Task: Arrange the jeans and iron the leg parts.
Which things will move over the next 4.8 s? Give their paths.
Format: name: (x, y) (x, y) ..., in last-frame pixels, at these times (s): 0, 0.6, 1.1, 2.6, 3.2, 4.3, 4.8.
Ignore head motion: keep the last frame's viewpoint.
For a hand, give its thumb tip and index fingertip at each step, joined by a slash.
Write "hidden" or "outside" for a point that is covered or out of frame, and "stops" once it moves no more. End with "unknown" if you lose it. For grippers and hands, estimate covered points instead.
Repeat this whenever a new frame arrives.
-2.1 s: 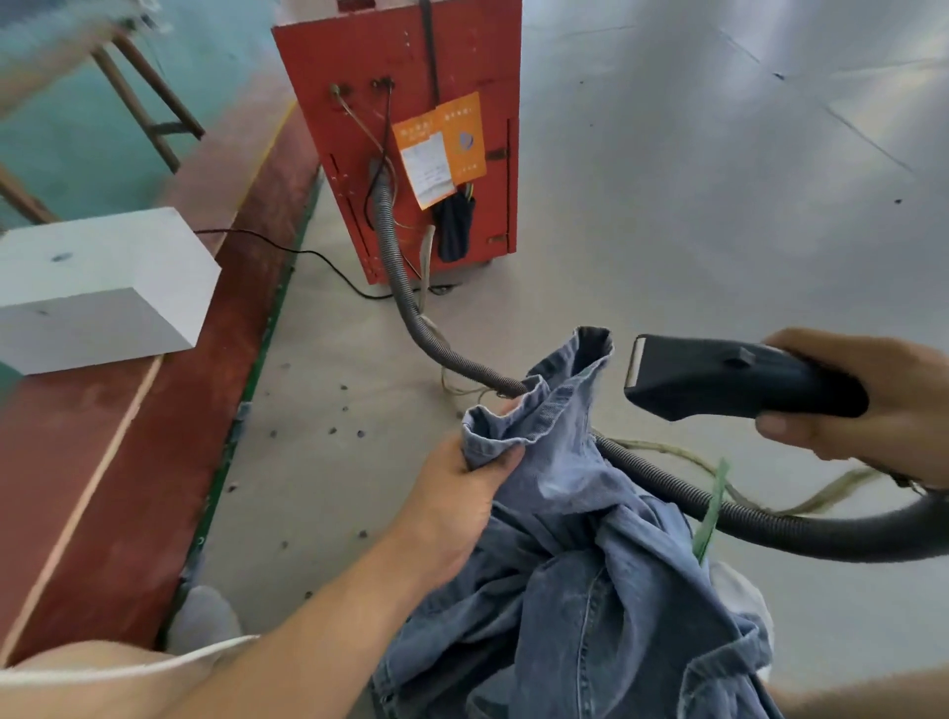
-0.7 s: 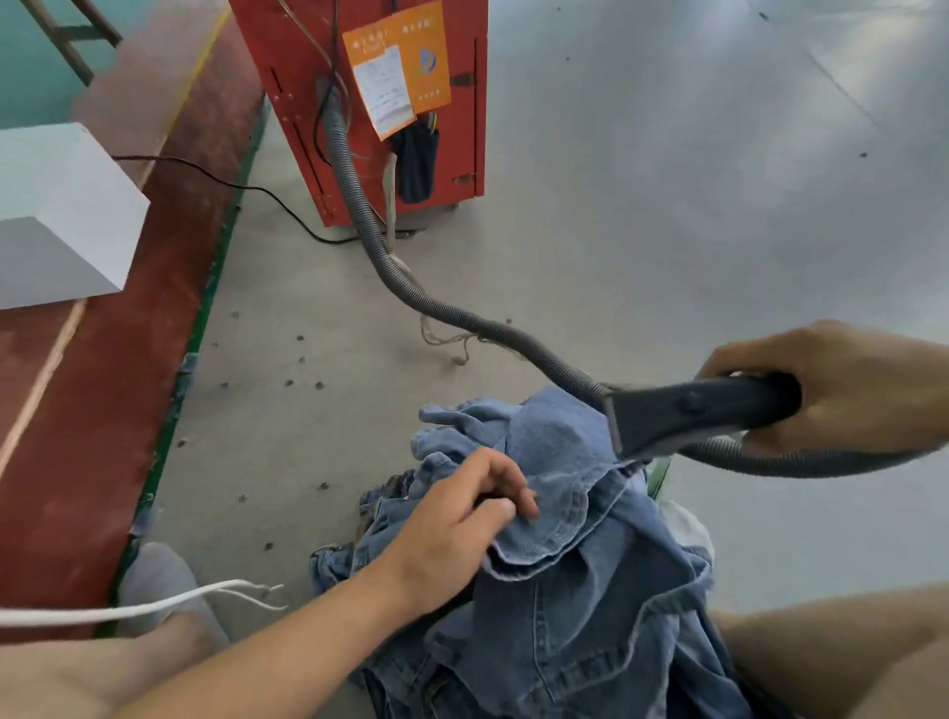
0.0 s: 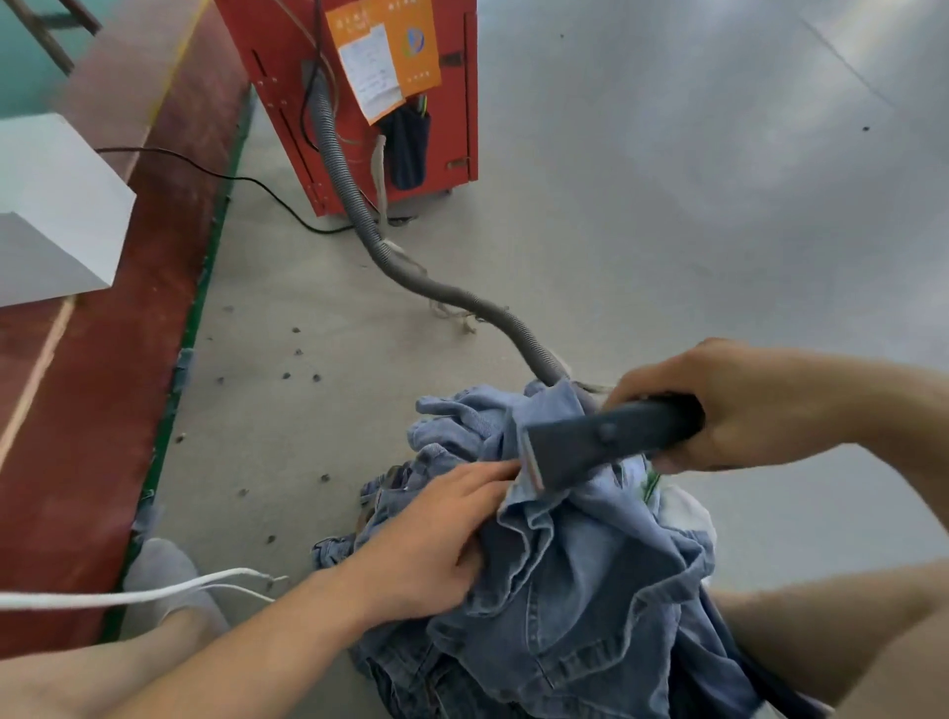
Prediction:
black handheld tool with grey hose: (611, 436) (602, 382) (579, 360) (635, 255) (622, 273) (615, 292) (653, 283)
blue denim jeans: (556, 571) (549, 545) (560, 534) (561, 509) (551, 507) (553, 517) (573, 518)
left hand: (470, 530)/(536, 475) (489, 431)/(500, 405) (413, 399)/(427, 387) (481, 428)/(523, 385) (408, 355)/(436, 355) (541, 424)/(524, 382) (562, 391)/(497, 382)
right hand: (662, 465)/(610, 429) (634, 420)/(606, 383) (584, 400)/(590, 371) (626, 294)/(645, 279) (619, 310)/(635, 295) (616, 340)/(631, 313) (663, 333)/(684, 315)

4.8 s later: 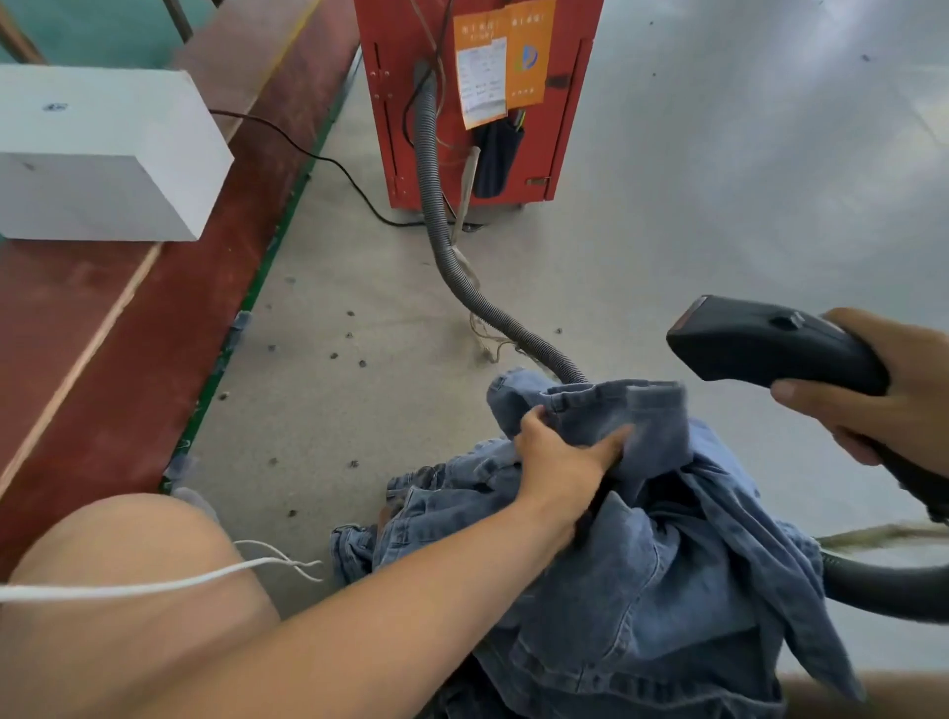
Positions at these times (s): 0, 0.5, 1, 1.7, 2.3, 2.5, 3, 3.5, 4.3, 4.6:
black handheld tool with grey hose: (780, 344) (804, 404) (693, 405) (691, 382) (746, 319) (715, 364) (720, 355) (679, 317) (730, 302) (694, 395)
blue denim jeans: (623, 563) (647, 565) (627, 567) (635, 554) (630, 552) (627, 553) (627, 557) (632, 561) (623, 574) (627, 574)
left hand: (635, 431)/(560, 406) (679, 445)/(561, 381) (602, 429)/(573, 428) (609, 416)/(614, 406) (573, 390)/(616, 400) (574, 385)/(610, 390) (583, 388)/(619, 393) (601, 403)/(631, 402) (554, 367)/(569, 374) (578, 367)/(582, 369)
right hand: (788, 399)/(804, 383) (841, 457)/(833, 421) (706, 450)/(698, 414) (697, 409)/(714, 402) (731, 348)/(764, 347) (715, 403)/(735, 394) (724, 390)/(743, 385) (656, 380)/(689, 357) (716, 336)/(746, 323) (689, 420)/(720, 422)

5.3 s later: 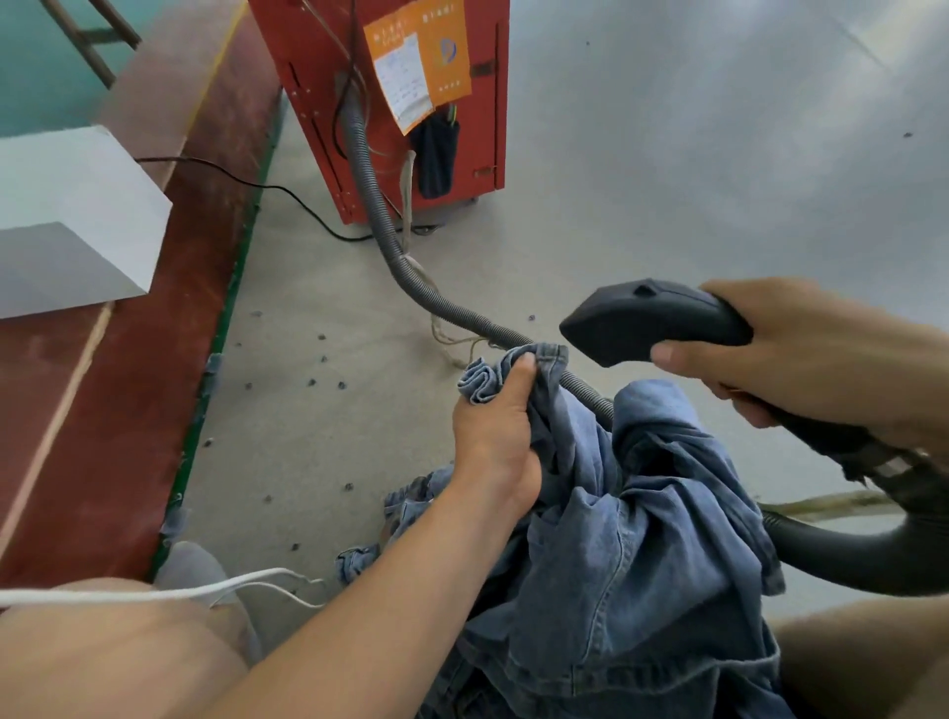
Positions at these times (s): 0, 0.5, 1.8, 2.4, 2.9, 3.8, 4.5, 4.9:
black handheld tool with grey hose: (658, 320) (690, 280) (662, 286) (620, 394) (638, 334) (578, 368) (689, 336) (688, 325)
blue denim jeans: (615, 556) (623, 563) (562, 531) (591, 572) (598, 550) (589, 563) (570, 552) (563, 552)
left hand: (536, 358)/(533, 361) (598, 393)/(556, 366) (706, 572)/(724, 504) (467, 472)/(471, 455) (492, 478)/(473, 444) (561, 455)/(516, 452) (543, 500)/(493, 520) (608, 617)/(577, 590)
right hand: (651, 348)/(675, 352) (666, 323)/(694, 344) (648, 352)/(684, 324) (628, 446)/(630, 395) (638, 383)/(663, 354) (580, 424)/(599, 378) (676, 461)/(656, 359) (668, 391)/(694, 362)

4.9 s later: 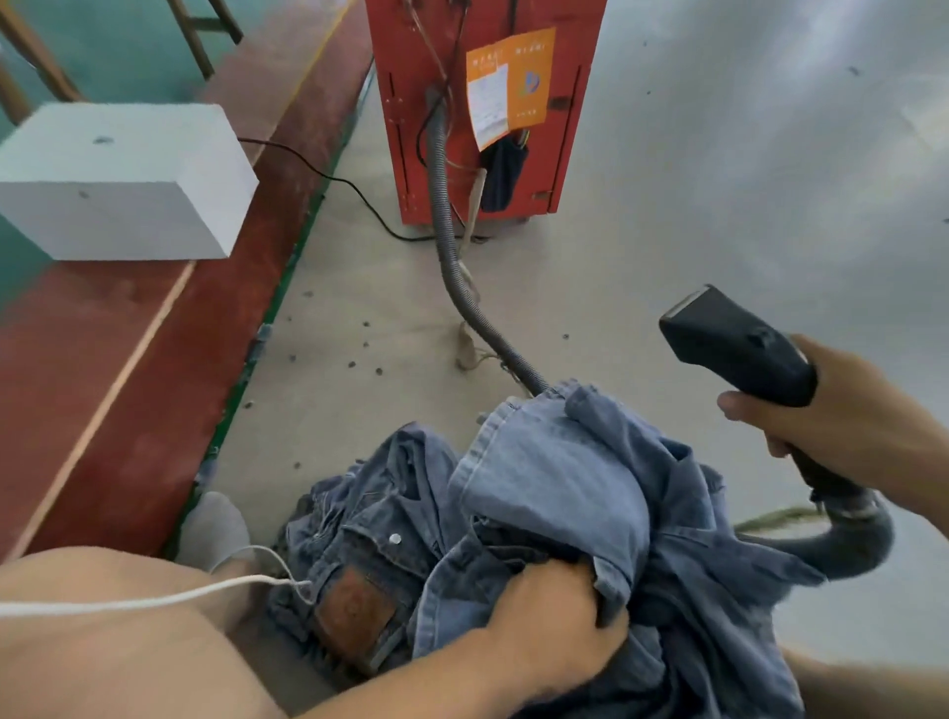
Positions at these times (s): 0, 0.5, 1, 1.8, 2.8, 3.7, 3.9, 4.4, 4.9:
black handheld tool with grey hose: (741, 348) (753, 317) (736, 406) (747, 361) (772, 452) (663, 487) (729, 443) (708, 465) (732, 362)
blue denim jeans: (593, 541) (628, 549) (605, 537) (614, 545) (601, 568) (598, 583) (595, 575) (596, 579) (595, 569)
left hand: (630, 605)/(599, 581) (665, 348)/(628, 363) (626, 617)/(562, 453) (609, 390)/(609, 389) (586, 520)/(599, 492) (595, 488)/(605, 473) (581, 493)/(600, 464) (594, 491)/(596, 465) (568, 431)/(560, 426)
right hand: (715, 404)/(742, 382) (736, 369)/(752, 348) (752, 440)/(768, 406) (749, 394)/(763, 380) (801, 493)/(765, 451) (689, 525)/(677, 486) (745, 480)/(729, 441) (723, 502)/(713, 459) (725, 402)/(744, 378)

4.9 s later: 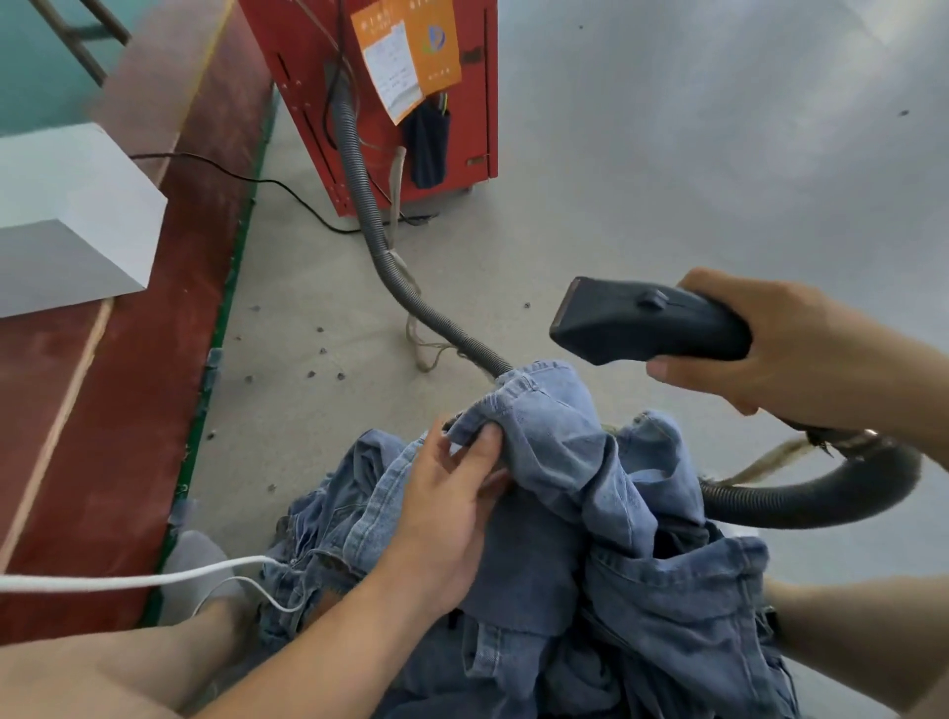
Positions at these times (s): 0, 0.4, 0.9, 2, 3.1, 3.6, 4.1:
black handheld tool with grey hose: (652, 322) (613, 430) (650, 408) (716, 296) (737, 385) (666, 457) (660, 445)
blue denim jeans: (549, 563) (551, 562) (554, 557) (573, 528) (554, 540) (545, 550) (542, 558)
left hand: (498, 423)/(497, 416) (541, 479)/(555, 433) (520, 426)/(494, 462) (530, 412)/(504, 384) (584, 467)/(578, 433) (562, 479)/(565, 455) (562, 486)/(565, 461)
right hand: (650, 368)/(668, 338) (631, 471)/(623, 426) (667, 457)/(650, 398) (707, 331)/(725, 315) (749, 433)/(727, 386) (693, 491)/(685, 457) (677, 482)/(666, 448)

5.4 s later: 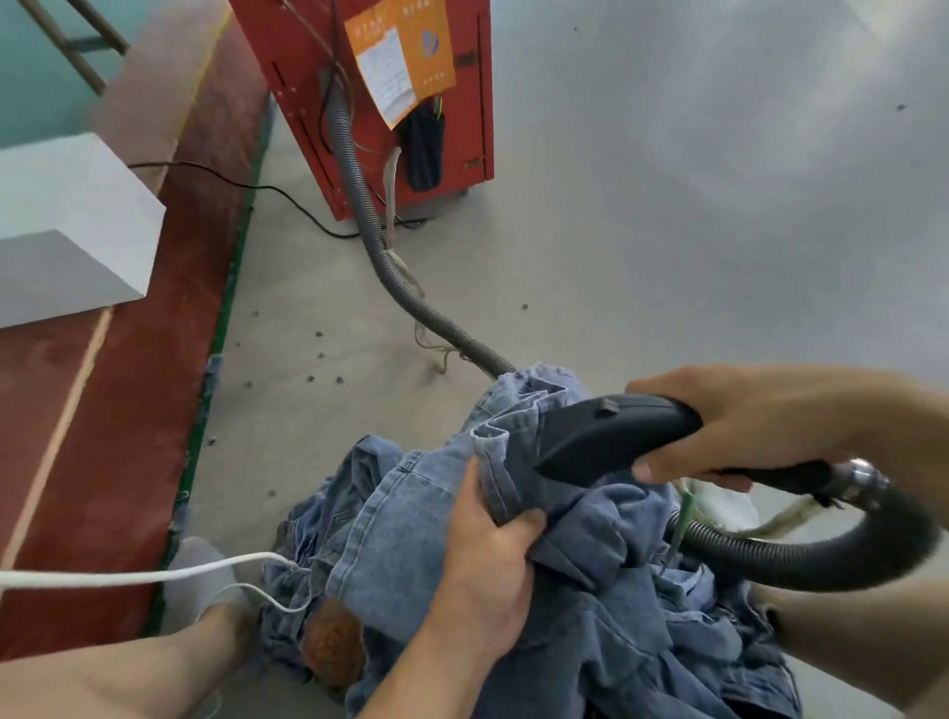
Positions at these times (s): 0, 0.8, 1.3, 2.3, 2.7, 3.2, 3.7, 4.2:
black handheld tool with grey hose: (623, 436) (606, 361) (682, 291) (627, 330) (571, 349) (547, 361) (658, 404) (653, 385)
blue denim jeans: (549, 563) (561, 558) (539, 551) (537, 560) (520, 574) (519, 568) stops
left hand: (548, 511)/(534, 442) (591, 435)/(629, 447) (519, 405)/(543, 401) (469, 442)/(533, 426) (482, 474)/(541, 475) (391, 479)/(374, 486) (552, 547)/(518, 470) (563, 594)/(568, 521)
right hand: (640, 477)/(636, 454) (603, 424)/(613, 393) (652, 331)/(682, 303) (632, 372)/(641, 358) (569, 387)/(583, 378) (549, 397)/(562, 384) (671, 440)/(666, 418) (654, 422)/(654, 406)

